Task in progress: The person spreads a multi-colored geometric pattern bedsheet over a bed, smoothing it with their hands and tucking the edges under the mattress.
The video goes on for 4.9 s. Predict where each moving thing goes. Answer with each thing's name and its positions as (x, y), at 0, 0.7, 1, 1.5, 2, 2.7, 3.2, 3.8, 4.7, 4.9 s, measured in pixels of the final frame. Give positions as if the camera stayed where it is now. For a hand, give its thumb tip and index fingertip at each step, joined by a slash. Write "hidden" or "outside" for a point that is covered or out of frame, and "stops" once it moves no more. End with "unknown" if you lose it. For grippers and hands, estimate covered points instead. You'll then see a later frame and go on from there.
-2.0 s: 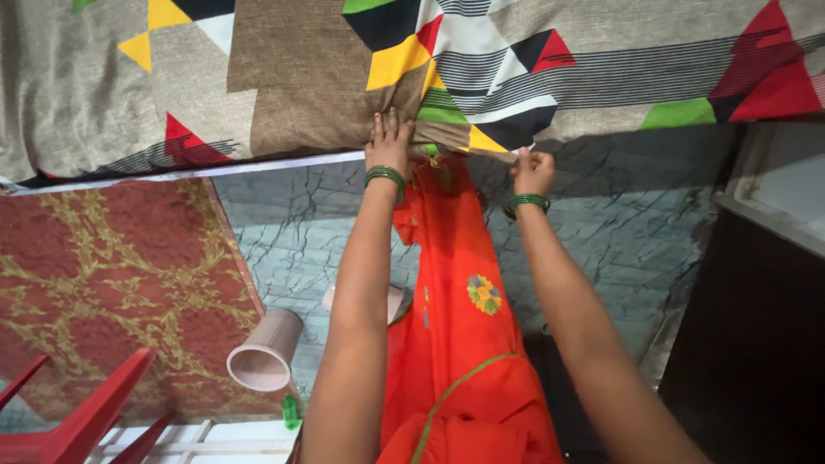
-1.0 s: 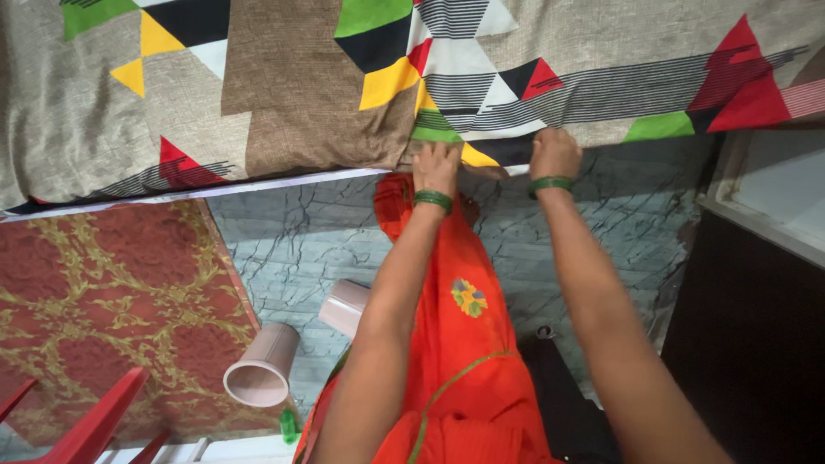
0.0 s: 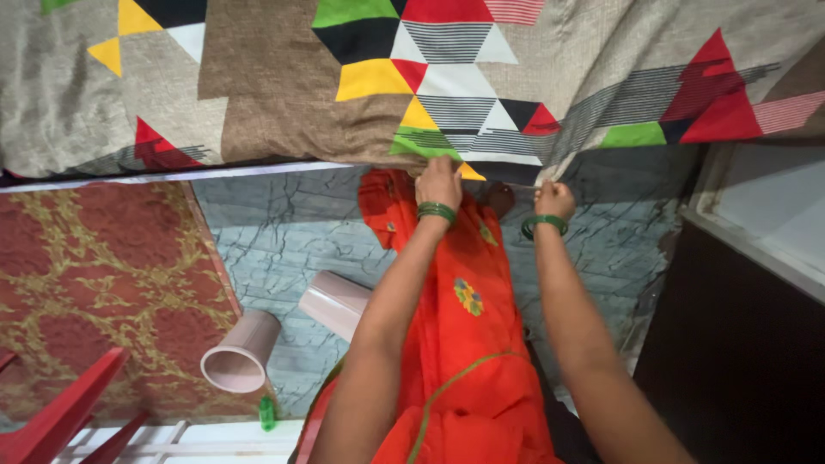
multi-colored geometric pattern bedsheet: (393, 81) (400, 80) (401, 79) (391, 77) (393, 80) (391, 85) (398, 81) (427, 62) (463, 22) (460, 18)
left hand: (459, 173)/(449, 159) (424, 99)/(433, 115) (408, 115)/(426, 118) (442, 140)/(438, 129) (444, 127)/(436, 119) (438, 152)/(423, 151) (460, 153)/(459, 127) (504, 176)/(502, 126) (514, 181)/(503, 127) (535, 174)/(501, 125)
right hand: (545, 179)/(543, 185) (488, 175)/(489, 179) (461, 185)/(466, 177) (502, 133)/(517, 119) (470, 173)/(486, 165) (517, 138)/(528, 131) (511, 147)/(522, 130) (594, 145)/(614, 113) (615, 161)/(637, 112) (613, 163)/(637, 112)

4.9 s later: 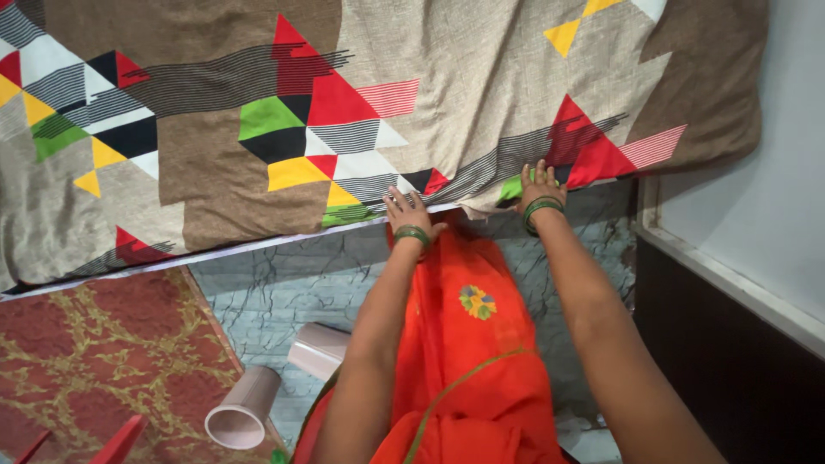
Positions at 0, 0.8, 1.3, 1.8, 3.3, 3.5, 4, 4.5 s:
multi-colored geometric pattern bedsheet: (358, 113) (404, 122) (422, 136) (438, 138) (469, 118) (481, 111) (491, 104) (465, 108)
left hand: (445, 228)/(411, 190) (495, 206)/(479, 170) (501, 203)/(480, 169) (539, 192)/(538, 188) (588, 199)/(587, 188) (617, 185)/(613, 165) (614, 178)/(610, 174) (613, 191)/(612, 179)
right hand: (515, 209)/(527, 164) (529, 214)/(529, 164) (545, 203)/(537, 175) (635, 161)/(642, 157) (735, 119)/(757, 108) (726, 111)/(739, 105) (752, 115)/(761, 116) (726, 158)/(744, 162)

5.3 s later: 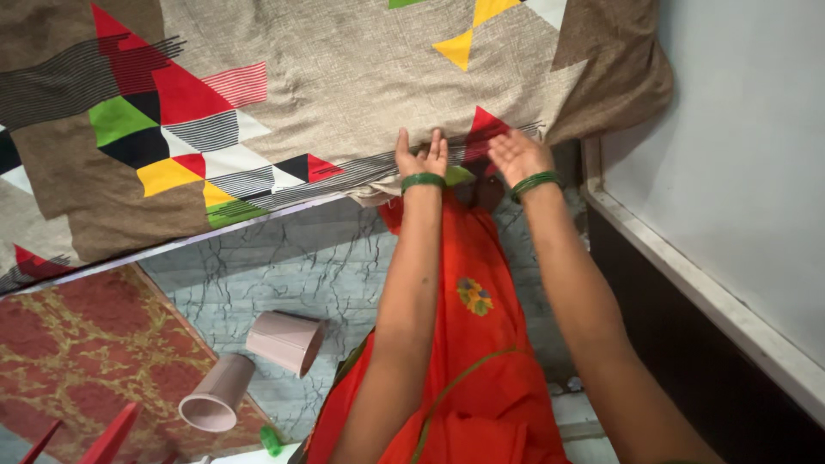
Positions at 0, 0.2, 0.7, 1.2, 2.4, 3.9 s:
multi-colored geometric pattern bedsheet: (297, 110) (296, 110) (293, 111) (294, 109) (314, 88) outside
left hand: (401, 133)/(419, 153) (389, 136)/(403, 139) (421, 169)/(414, 135) (409, 124)/(385, 105) (522, 106)/(497, 128) (455, 40)/outside
right hand: (517, 132)/(508, 131) (467, 157)/(464, 146) (504, 84)/(516, 66) (506, 114)/(514, 102) (593, 109)/(659, 84) (515, 21)/outside

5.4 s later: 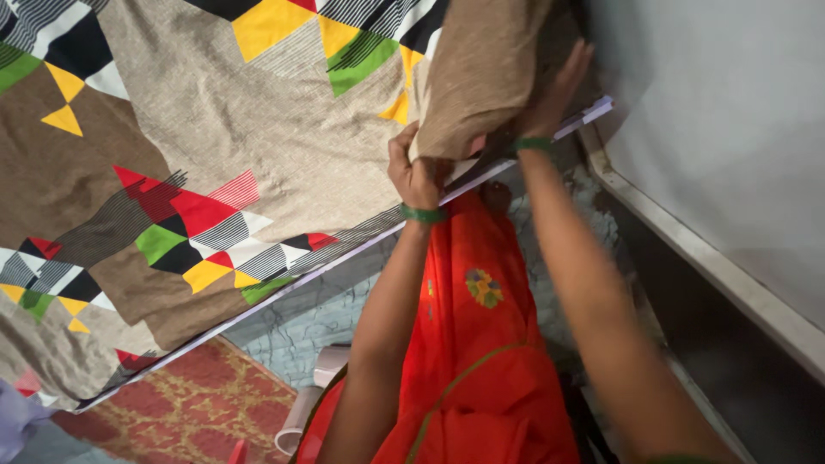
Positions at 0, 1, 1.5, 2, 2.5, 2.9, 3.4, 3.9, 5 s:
multi-colored geometric pattern bedsheet: (232, 161) (244, 158) (233, 165) (224, 172) (102, 279) (102, 279) (102, 279) (102, 279) (149, 65)
left hand: (420, 159)/(418, 130) (504, 190)/(506, 152) (461, 171)/(455, 141) (440, 174)/(427, 134) (474, 259)/(461, 232) (487, 340)/(465, 322) (412, 330)/(377, 312) (310, 245)/(266, 201) outside
right hand: (528, 65)/(583, 42) (589, 106)/(583, 95) (551, 95)/(596, 70) (463, 160)/(476, 116) (488, 258)/(473, 226) (504, 340)/(477, 312) (425, 333)/(388, 308) (336, 229)/(294, 186) outside

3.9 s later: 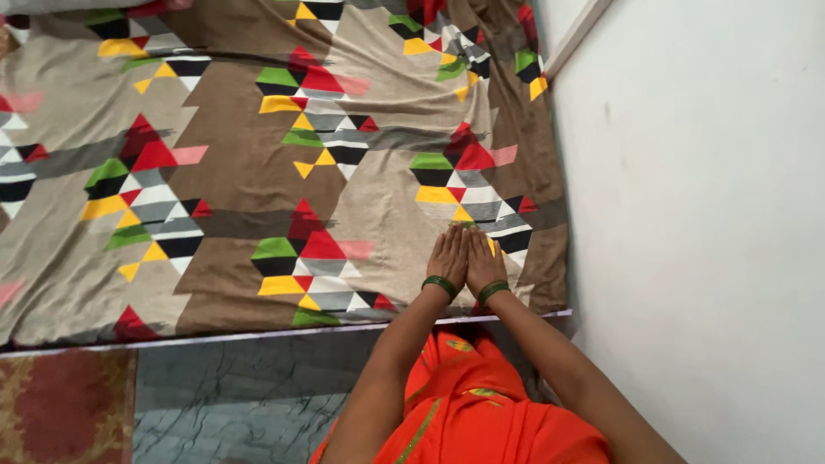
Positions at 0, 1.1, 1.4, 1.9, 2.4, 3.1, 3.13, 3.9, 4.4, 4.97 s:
multi-colored geometric pattern bedsheet: (290, 165) (363, 189) (379, 191) (390, 183) (394, 182) (398, 162) (398, 161) (395, 150) (392, 144) (398, 126)
left hand: (462, 257)/(464, 228) (472, 179)/(465, 158) (487, 177)/(477, 154) (496, 162)/(490, 141) (505, 152)/(498, 132) (503, 155)/(497, 138) (503, 155)/(497, 139) (504, 152)/(497, 135) (495, 132)/(486, 117) (493, 109)/(484, 90)
right hand: (468, 261)/(469, 233) (477, 175)/(484, 155) (524, 146)/(533, 138) (560, 137)/(560, 138) (517, 131)/(531, 118) (555, 118)/(560, 115) (551, 116)/(559, 112) (509, 106)/(520, 91) (505, 104)/(516, 87) (508, 96)/(518, 80)

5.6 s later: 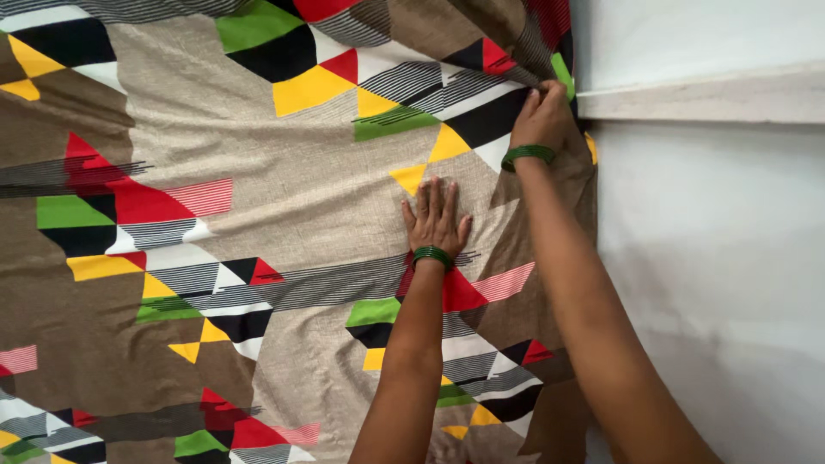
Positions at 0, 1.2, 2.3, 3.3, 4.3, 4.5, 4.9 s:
multi-colored geometric pattern bedsheet: (297, 232) (303, 239) (322, 287) (285, 362) stops
left hand: (467, 218)/(452, 184) (467, 216)/(452, 180) (482, 261)/(466, 225) (474, 353)/(478, 326) outside outside outside
right hand: (543, 85)/(552, 79) (500, 236)/(533, 202) (494, 295)/(527, 276) (483, 340)/(484, 316) outside outside outside

